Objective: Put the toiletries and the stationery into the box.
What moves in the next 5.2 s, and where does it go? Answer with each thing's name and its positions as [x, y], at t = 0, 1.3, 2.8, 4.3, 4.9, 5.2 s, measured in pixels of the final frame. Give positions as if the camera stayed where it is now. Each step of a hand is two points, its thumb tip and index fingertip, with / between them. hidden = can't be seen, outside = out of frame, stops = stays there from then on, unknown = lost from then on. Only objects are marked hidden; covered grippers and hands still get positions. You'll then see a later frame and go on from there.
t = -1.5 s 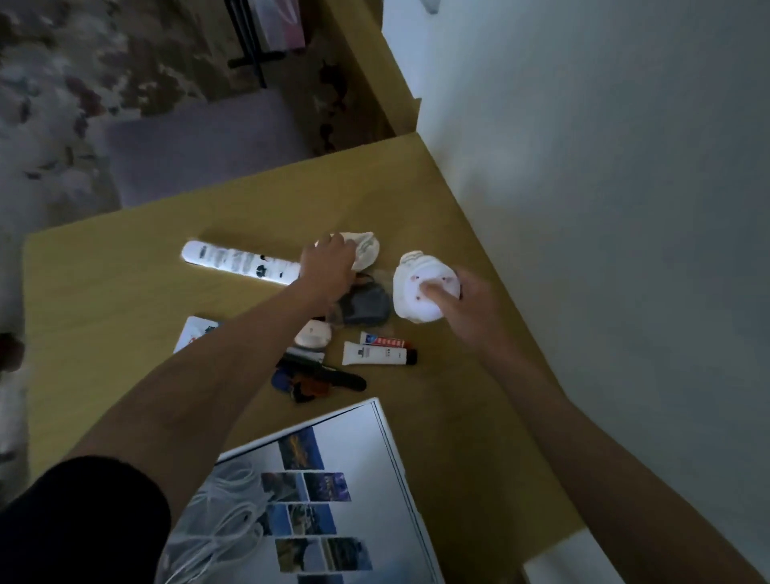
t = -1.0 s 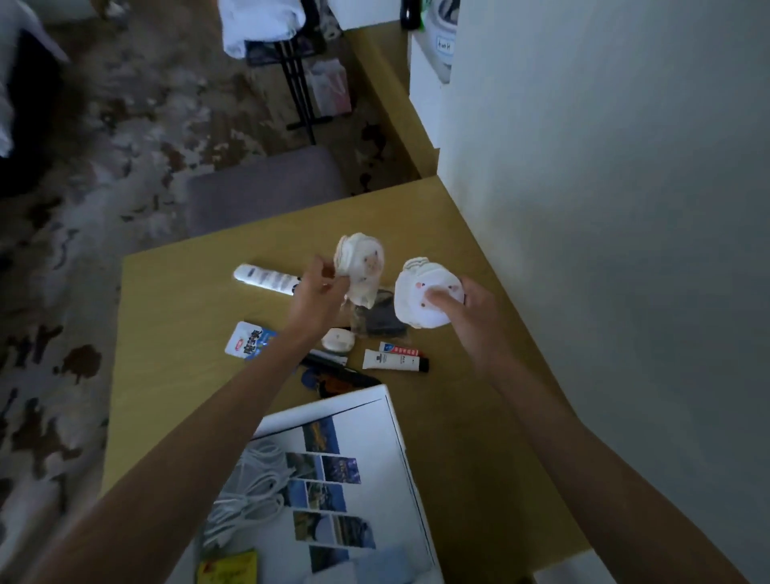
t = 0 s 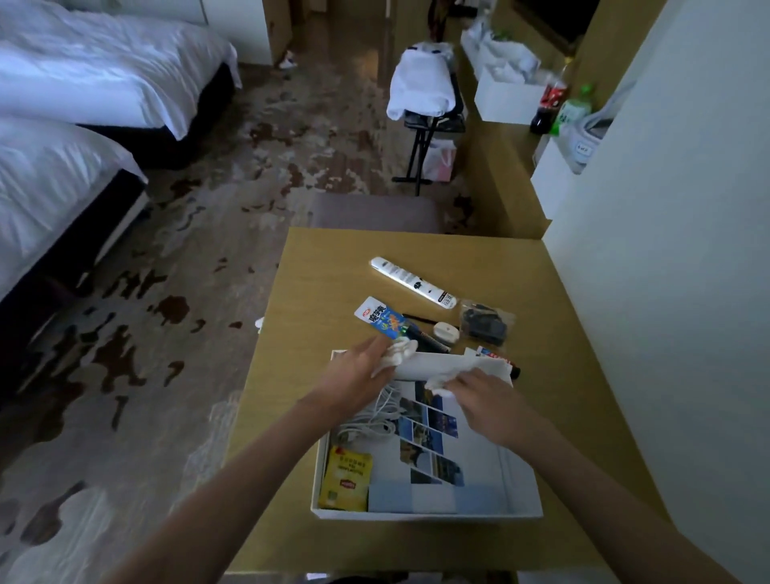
crumpled white face mask: [395, 354] [485, 400] [468, 395] stops
white tube with black cap: [490, 362] [490, 362] [484, 367] [415, 433] [410, 449] [410, 449]
black comb: [425, 337] [425, 337] [439, 350] [390, 342] [424, 383] [444, 444]
left hand: [392, 365]/[387, 352] [464, 419]/[492, 395] [424, 331]/[432, 324] [363, 356]/[356, 353] [388, 388]/[384, 380] [413, 444]/[412, 440]
right hand: [461, 401]/[442, 382] [518, 398]/[518, 402] [488, 372]/[490, 352] [432, 449]/[416, 427] [438, 429]/[440, 393] [461, 455]/[449, 449]

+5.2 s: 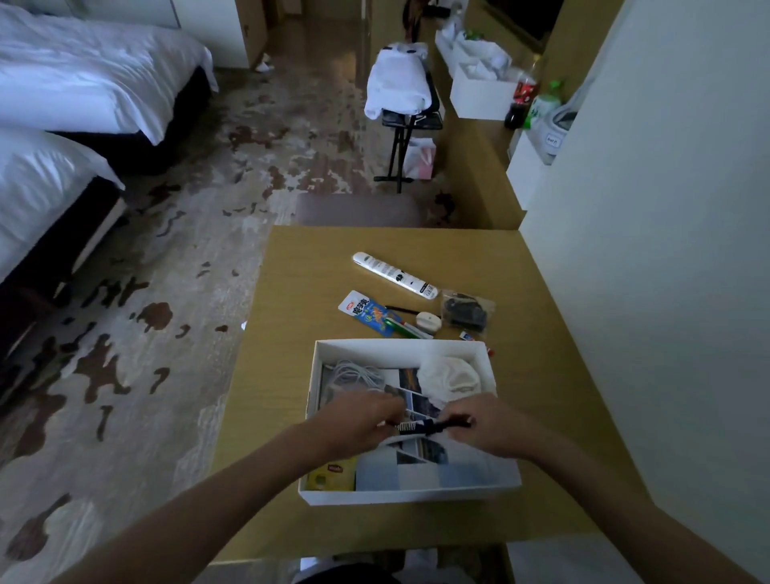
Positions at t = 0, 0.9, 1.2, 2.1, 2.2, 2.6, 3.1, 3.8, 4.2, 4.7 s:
black comb: [427, 425] [420, 456] stops
small red and white toothpaste tube: [473, 340] [472, 338] [471, 337] [475, 326] [474, 321] [437, 331] [401, 443] stops
green pen-like stick: [401, 328] [401, 328] [401, 328] [424, 345] [422, 341] [403, 302] [384, 352] [421, 434] [408, 448] [408, 448]
left hand: [396, 425]/[395, 421] [410, 340]/[415, 332] [414, 323]/[416, 321] [399, 342]/[408, 325] [401, 338]/[407, 321] [380, 311]/[379, 303] [357, 364]/[359, 348] [404, 432]/[402, 422] [412, 402]/[409, 391] [371, 321]/[374, 317]
right hand: [443, 433]/[432, 429] [480, 316]/[480, 332] [476, 334]/[474, 334] [478, 326]/[478, 324] [480, 324]/[480, 320] [460, 344]/[455, 342] [416, 440]/[413, 438] [438, 420]/[432, 419] [443, 387]/[438, 384] [439, 319]/[442, 327]

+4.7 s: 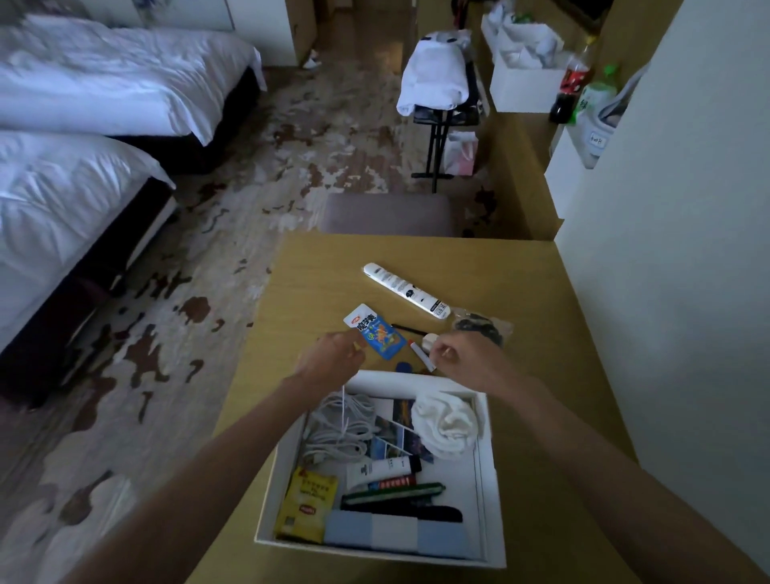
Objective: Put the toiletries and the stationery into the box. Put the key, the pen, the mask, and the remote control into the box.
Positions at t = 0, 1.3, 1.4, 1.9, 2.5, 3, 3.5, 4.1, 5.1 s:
blue and white snack packet: [375, 331] [376, 333] [373, 326] [356, 371] [356, 426] [384, 437] [413, 448] [386, 479] [386, 479]
small white stick with orange cap: [422, 355] [415, 336] [413, 340] [377, 468] hidden hidden hidden hidden hidden
left hand: [358, 350]/[364, 345] [365, 346]/[364, 316] [362, 345]/[359, 314] [323, 363]/[323, 364] [325, 416]/[336, 401] [313, 407]/[334, 393] [365, 436]/[371, 418] [372, 407]/[362, 414] [403, 373]/[409, 362]
right hand: [434, 353]/[438, 361] [412, 331]/[419, 339] [408, 335]/[414, 344] [385, 469]/[397, 472] [387, 433]/[385, 414] [382, 405]/[382, 404] [434, 443]/[425, 431] [415, 435]/[406, 425] [428, 344]/[436, 329]

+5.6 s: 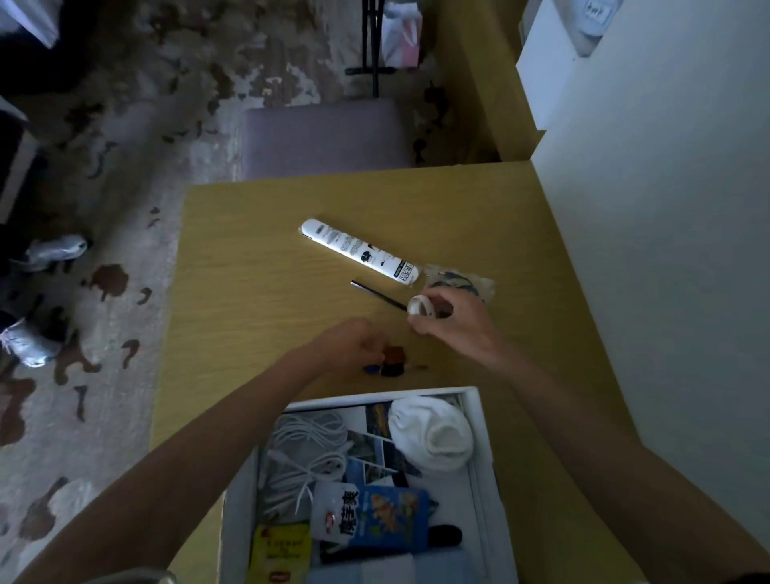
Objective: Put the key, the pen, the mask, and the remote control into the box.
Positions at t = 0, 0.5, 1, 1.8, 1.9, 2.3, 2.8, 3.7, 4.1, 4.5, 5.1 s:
bunch of keys with blue fob: [389, 361] [346, 366] [378, 438] [385, 448] [377, 442] stops
white earbud case: [420, 308] [433, 370] [441, 485] [449, 494] stops
black pencil: [381, 296] [381, 296] [381, 296] [381, 296] [381, 296] [381, 296] [381, 296] [384, 317] [335, 381] [248, 449] [224, 473]
dark gray item in clear plastic bag: [458, 287] [458, 287] [458, 287] [458, 287] [458, 287] [458, 287] [452, 290] [474, 313] [431, 369] [364, 461] [295, 462]
left hand: [379, 357]/[373, 355] [324, 351]/[323, 365] [375, 423]/[371, 433] [363, 468]/[372, 474] [361, 453]/[370, 469] [368, 368]/[377, 372] [348, 334]/[354, 331] [368, 317]/[370, 313] [322, 407]/[320, 393] [232, 484]/[234, 464] [204, 497]/[217, 471]
right hand: [408, 321]/[413, 302] [431, 395]/[428, 352] [438, 536]/[431, 462] [446, 500]/[463, 487] [450, 479]/[458, 469] [458, 362]/[455, 366] [427, 309]/[429, 298] [458, 345]/[471, 313] [438, 449]/[436, 372] [368, 551]/[356, 460] [287, 526]/[270, 458]

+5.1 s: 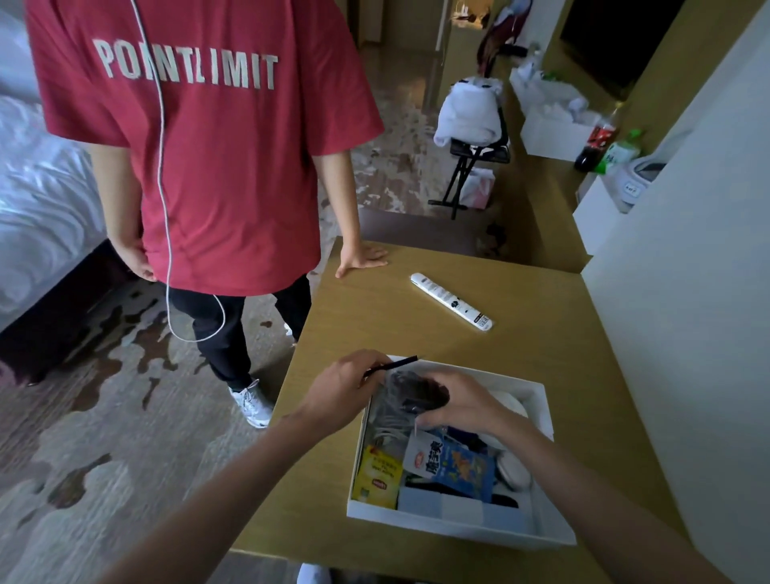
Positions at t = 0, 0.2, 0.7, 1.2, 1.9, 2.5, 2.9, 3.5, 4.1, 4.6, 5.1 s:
black pencil: [391, 366] [392, 369] [441, 411] [458, 483] [446, 480] [451, 482] [451, 482] [451, 482] [451, 482] hidden hidden
long white remote control: [451, 301] [451, 301] [451, 301] [451, 301] [451, 301] [451, 301] [450, 297] [462, 311] [460, 402] [462, 507] [475, 493]
left hand: [384, 370]/[391, 361] [382, 373]/[391, 360] [432, 413]/[440, 404] [441, 459]/[452, 445] [429, 424]/[444, 427] [448, 343]/[461, 341] [429, 317]/[438, 320] [408, 335]/[410, 330] [370, 407]/[369, 385] [348, 466]/[358, 408] [372, 413]/[364, 407]
right hand: [413, 421]/[405, 379] [405, 419]/[408, 373] [445, 435]/[443, 409] [496, 482]/[493, 480] [484, 484]/[477, 474] [494, 362]/[492, 368] [477, 322]/[477, 310] [488, 321]/[483, 322] [516, 419]/[506, 414] [519, 495]/[512, 502] [545, 446]/[538, 419]

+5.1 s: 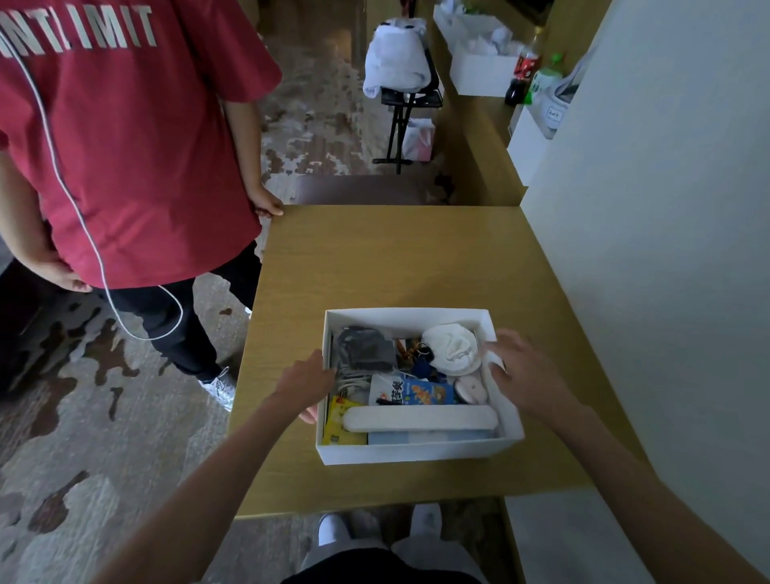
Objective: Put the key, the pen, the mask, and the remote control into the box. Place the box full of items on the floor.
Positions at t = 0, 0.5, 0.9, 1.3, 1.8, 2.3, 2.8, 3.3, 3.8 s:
white cardboard box: [415, 387] [407, 385] [370, 372] [281, 416] outside outside hidden hidden hidden
left hand: [330, 367]/[323, 363] [320, 381]/[319, 364] [279, 404]/[282, 389] [174, 498]/[181, 480] outside outside unknown
right hand: [493, 362]/[485, 341] [489, 377]/[493, 385] [453, 349]/[456, 356] [362, 355]/[366, 363] [50, 449]/[53, 450] outside outside unknown

